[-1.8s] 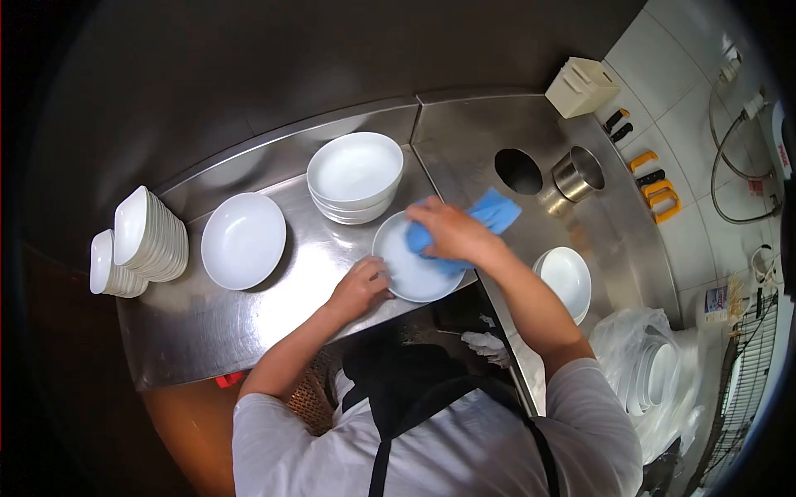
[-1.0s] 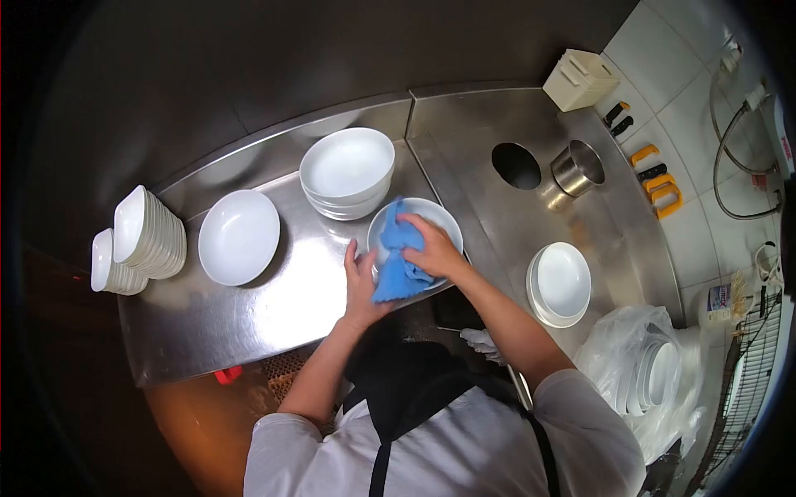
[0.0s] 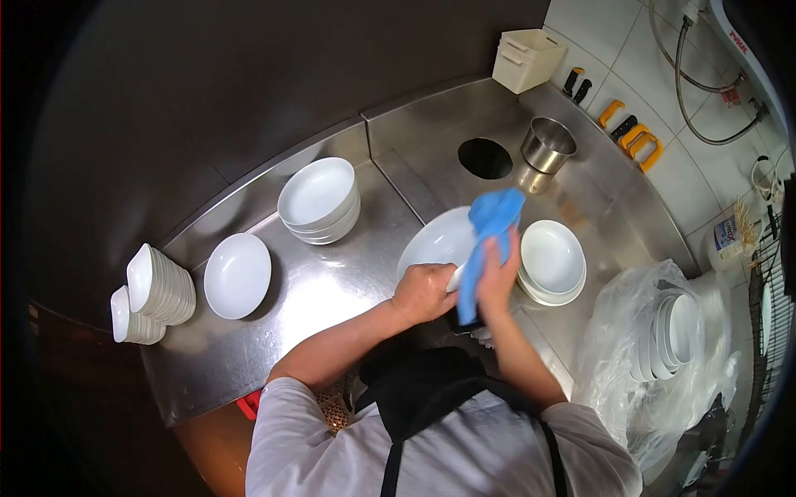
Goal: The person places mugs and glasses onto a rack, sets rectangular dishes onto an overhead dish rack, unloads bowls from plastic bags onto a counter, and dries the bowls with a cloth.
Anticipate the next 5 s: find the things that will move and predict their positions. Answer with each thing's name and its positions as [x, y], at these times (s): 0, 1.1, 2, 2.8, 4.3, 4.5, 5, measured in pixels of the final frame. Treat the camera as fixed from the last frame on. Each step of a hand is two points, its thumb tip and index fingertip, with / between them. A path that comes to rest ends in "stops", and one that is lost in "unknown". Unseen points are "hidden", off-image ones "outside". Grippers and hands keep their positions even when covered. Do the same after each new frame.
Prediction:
blue cloth: [488, 242] [496, 286] [630, 328] [600, 300] [371, 267] [402, 260] [366, 260]
white bowl: [442, 252] [317, 183] stops
white bowl: [552, 258] [552, 258] [555, 257] [530, 178] [387, 271] [378, 267] [391, 258]
left hand: [461, 291]/[448, 283] [339, 208]/[325, 198] [541, 294]/[540, 286] [539, 166]/[532, 166] [367, 319]/[357, 311] [372, 313]/[360, 307] [388, 311]/[348, 279]
right hand: [495, 235]/[501, 217] [513, 266]/[491, 248] [653, 332]/[648, 309] [605, 311]/[615, 296] [385, 277]/[371, 270] [404, 283]/[396, 265] [361, 295]/[360, 271]

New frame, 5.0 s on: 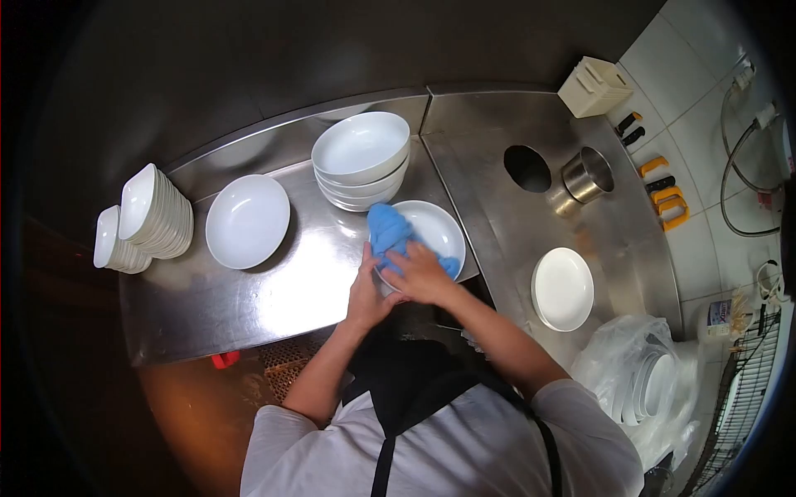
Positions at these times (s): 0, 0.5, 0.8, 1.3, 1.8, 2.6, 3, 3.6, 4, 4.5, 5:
blue cloth: [398, 240] [491, 245] [575, 269] [554, 292] [563, 337] [583, 408] [619, 317] [497, 333] [533, 263] [398, 248] [409, 266]
white bowl: [423, 245] [421, 252] [442, 199] [362, 129] [359, 137] stops
shallow cream plate: [562, 290] [562, 290] [562, 290] [562, 290] [562, 290] [584, 280] [613, 269] [519, 262] [437, 245] [412, 256] [408, 248]
left hand: [407, 298]/[376, 256] [398, 296]/[399, 296] [432, 269]/[425, 264] [383, 164]/[369, 160] [398, 180]/[381, 141] [563, 302]/[563, 292] [595, 297]/[593, 280] [500, 310]/[509, 297] [416, 287]/[427, 282] [385, 306]/[378, 296] [397, 305]/[393, 270]
right hand: [385, 276]/[388, 249] [523, 239]/[503, 222] [608, 287]/[592, 256] [583, 304]/[567, 277] [589, 353]/[574, 326] [596, 428]/[594, 406] [591, 334]/[607, 326] [538, 288]/[524, 274] [564, 265]/[547, 245] [406, 270]/[397, 256] [393, 285]/[399, 271]

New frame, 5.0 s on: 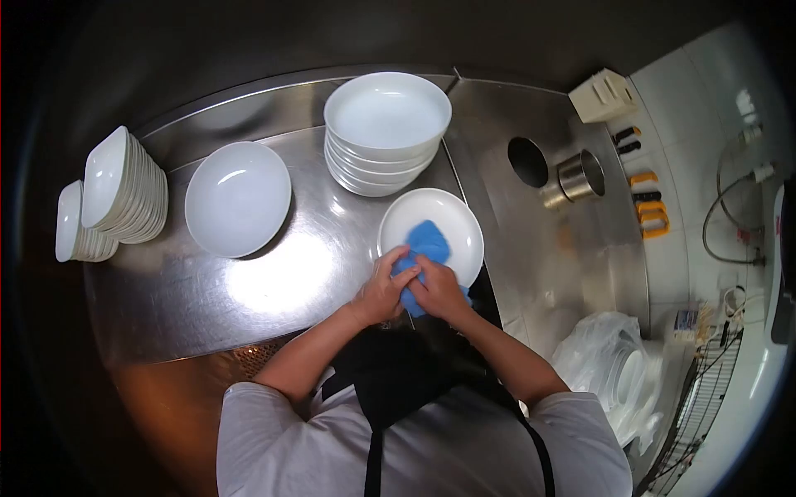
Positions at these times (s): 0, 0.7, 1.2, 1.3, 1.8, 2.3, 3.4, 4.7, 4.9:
blue cloth: [425, 258] [540, 306] [542, 310] [544, 315] [544, 336] [554, 381] [557, 460] [611, 333] [620, 329]
shallow cream plate: [430, 241] [405, 305] [247, 209] [247, 205] [285, 210] stops
white bowl: [630, 376] [630, 376] [630, 376] [630, 376] [630, 376] [630, 376] [634, 395] [600, 285] [572, 291]
left hand: [409, 298]/[418, 266] [370, 355]/[377, 354] [267, 245]/[263, 239] [267, 243]/[263, 236] [293, 242]/[273, 220] [490, 342]/[497, 335] [622, 396]/[628, 387] [571, 310]/[575, 303] [536, 304]/[541, 299]
right hand: [407, 278]/[414, 262] [557, 309]/[547, 290] [559, 318]/[551, 301] [561, 325]/[554, 308] [562, 343]/[555, 321] [571, 396]/[570, 371] [558, 473]/[565, 461] [624, 330]/[622, 318] [636, 329]/[628, 314]

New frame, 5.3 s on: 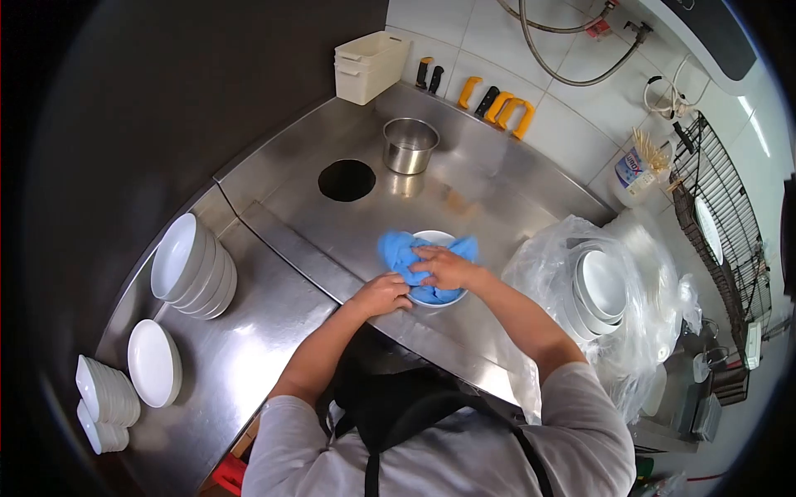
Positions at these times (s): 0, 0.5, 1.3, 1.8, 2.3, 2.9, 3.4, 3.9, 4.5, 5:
blue cloth: [423, 265] [424, 278] [483, 270] [574, 374] [589, 415] [626, 375] [586, 245] [555, 300] [458, 275] [470, 280]
white bowl: [434, 268] [428, 259] [424, 252] [390, 244] stops
white bowl: [603, 285] [603, 285] [603, 285] [603, 285] [616, 295] [630, 294] [624, 303] [487, 283] [473, 282] [485, 283]
left hand: [406, 308]/[403, 299] [417, 298]/[402, 288] [423, 293]/[413, 284] [556, 298]/[568, 275] [610, 311]/[604, 303] [617, 316]/[620, 303] [587, 360]/[598, 347] [468, 323]/[470, 312] [450, 323]/[446, 310] [457, 321]/[449, 277]
right hand: [424, 283]/[415, 270] [414, 273]/[421, 264] [513, 261]/[488, 248] [602, 374]/[588, 352] [611, 424]/[606, 400] [631, 390]/[632, 372] [612, 278]/[598, 259] [567, 288]/[553, 282] [464, 294]/[462, 279] [495, 272]/[477, 265]

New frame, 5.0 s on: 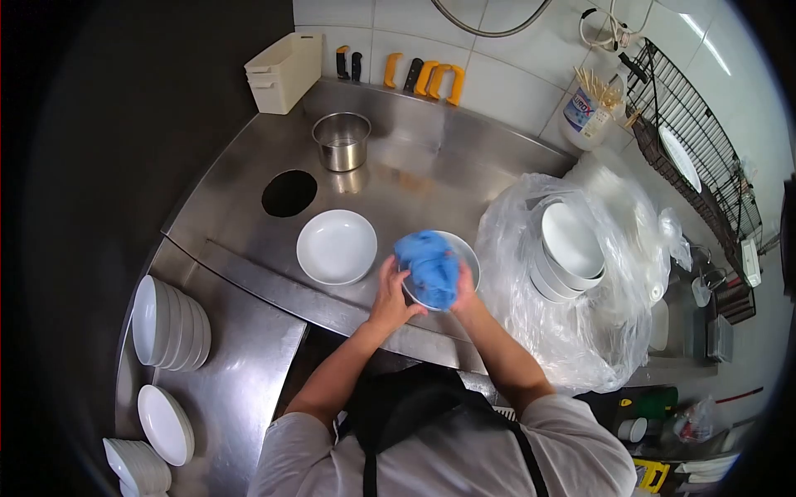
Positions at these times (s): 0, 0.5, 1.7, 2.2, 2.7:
blue cloth: [429, 267] [546, 272] [598, 350] [603, 377] [644, 308]
white bowl: [442, 270] [419, 254] [394, 248] stops
white bowl: [572, 241] [572, 241] [572, 241] [580, 253] [627, 258]
left hand: [427, 311]/[406, 271] [411, 302]/[407, 300] [544, 242]/[564, 239] [565, 263]/[564, 257] [620, 284]/[611, 280]
right hand: [454, 253]/[433, 250] [578, 279]/[560, 258] [619, 366]/[608, 338] [622, 387]/[614, 360] [618, 282]/[634, 274]

